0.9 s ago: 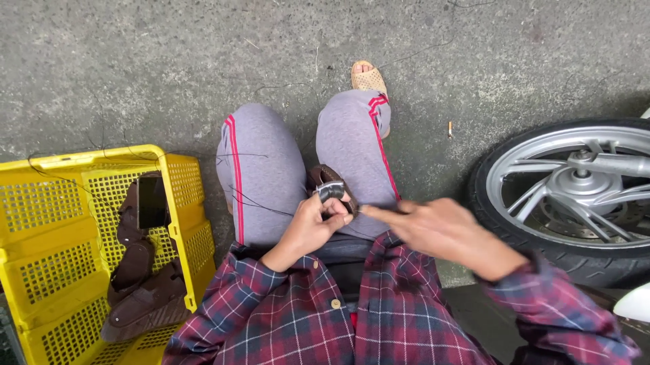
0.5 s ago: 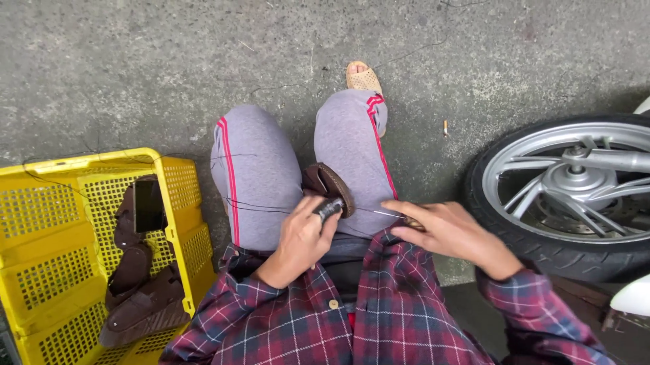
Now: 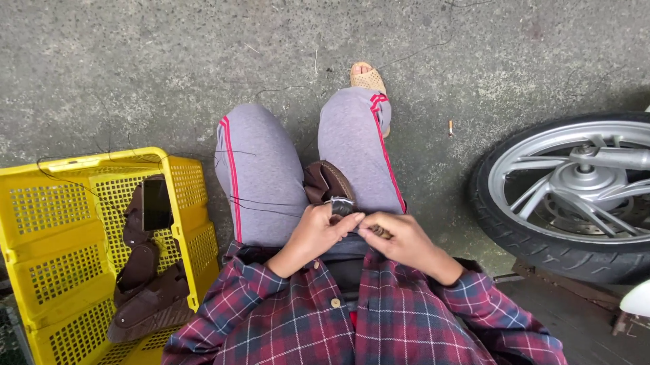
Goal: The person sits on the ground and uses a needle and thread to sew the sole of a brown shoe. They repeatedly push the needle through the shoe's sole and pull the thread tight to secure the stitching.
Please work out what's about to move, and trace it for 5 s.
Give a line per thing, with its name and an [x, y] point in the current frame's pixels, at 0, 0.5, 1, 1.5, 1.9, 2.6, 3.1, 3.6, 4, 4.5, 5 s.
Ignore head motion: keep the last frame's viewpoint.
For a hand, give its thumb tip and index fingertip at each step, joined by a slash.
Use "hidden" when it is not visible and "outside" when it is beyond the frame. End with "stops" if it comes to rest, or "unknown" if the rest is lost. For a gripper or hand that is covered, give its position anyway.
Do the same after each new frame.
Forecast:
brown shoe: [330, 185] [330, 185] [330, 185] [330, 185] [330, 185] [330, 185] [330, 185] [330, 185] [336, 191] [339, 192] [339, 196]
wooden-handled sewing awl: [377, 230] [366, 219] [605, 136] [382, 205] [382, 199] [374, 193] [368, 200] [363, 199] stops
black thread: [266, 207] [267, 208] [271, 201] [270, 190] [255, 186] [263, 158] [269, 196] [281, 201] [247, 200] stops
left hand: [357, 217]/[353, 223] [342, 210]/[344, 217] [328, 204]/[333, 199] [341, 212]/[332, 217] [309, 173]/[322, 182] [322, 118]/[331, 141] [164, 190]/[183, 187] [264, 179]/[250, 190] [346, 193]/[326, 195] [350, 191]/[329, 189] [353, 193]/[332, 188]
right hand: [364, 232]/[359, 226] [371, 230]/[367, 222] [614, 135]/[606, 131] [369, 208]/[364, 192] [366, 211]/[366, 207] [358, 208]/[360, 207] [383, 216]/[367, 194] [379, 211]/[357, 196] [382, 210]/[358, 198] [391, 210]/[361, 197] [376, 210]/[357, 202]

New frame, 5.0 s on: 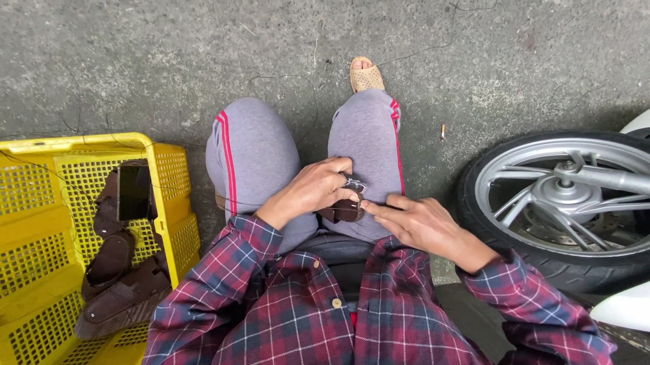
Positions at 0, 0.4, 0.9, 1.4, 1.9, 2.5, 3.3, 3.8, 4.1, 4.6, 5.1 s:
wooden-handled sewing awl: [365, 206] [378, 233] [375, 233] [375, 215] [370, 223] [384, 226] [385, 231] [404, 237] [398, 236] [384, 238] [396, 235]
black thread: [242, 206] [242, 206] [270, 205] [272, 196] [264, 207] [273, 222] [273, 223] [278, 218] [276, 221] [276, 221] [271, 219]
left hand: [356, 199]/[333, 192] [364, 223]/[358, 227] [361, 224]/[341, 226] [349, 226]/[328, 230] [343, 235]/[322, 239] [352, 255]/[351, 252] [356, 226]/[355, 209] [354, 236]/[344, 235] [360, 236]/[359, 240] [355, 234]/[358, 237] [346, 223]/[346, 226]
right hand: [382, 220]/[363, 210] [389, 252]/[374, 237] [387, 252]/[374, 237] [387, 234]/[374, 217] [389, 239]/[371, 225] [383, 238]/[366, 225] [420, 250]/[384, 228] [387, 245]/[383, 228] [378, 241]/[381, 230] [382, 249]/[374, 233] [394, 239]/[379, 229]

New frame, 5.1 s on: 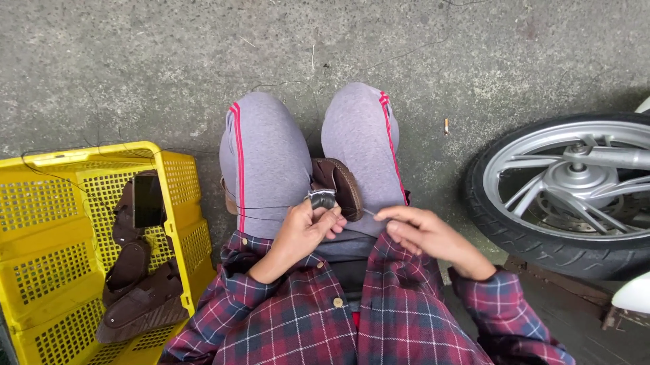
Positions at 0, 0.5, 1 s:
wooden-handled sewing awl: [391, 222] [613, 167] [383, 216]
left hand: [340, 212]/[341, 216] [338, 214]/[334, 204] [347, 227]/[332, 232]
right hand: [390, 226]/[374, 217] outside/[643, 139] [373, 227]/[368, 215]

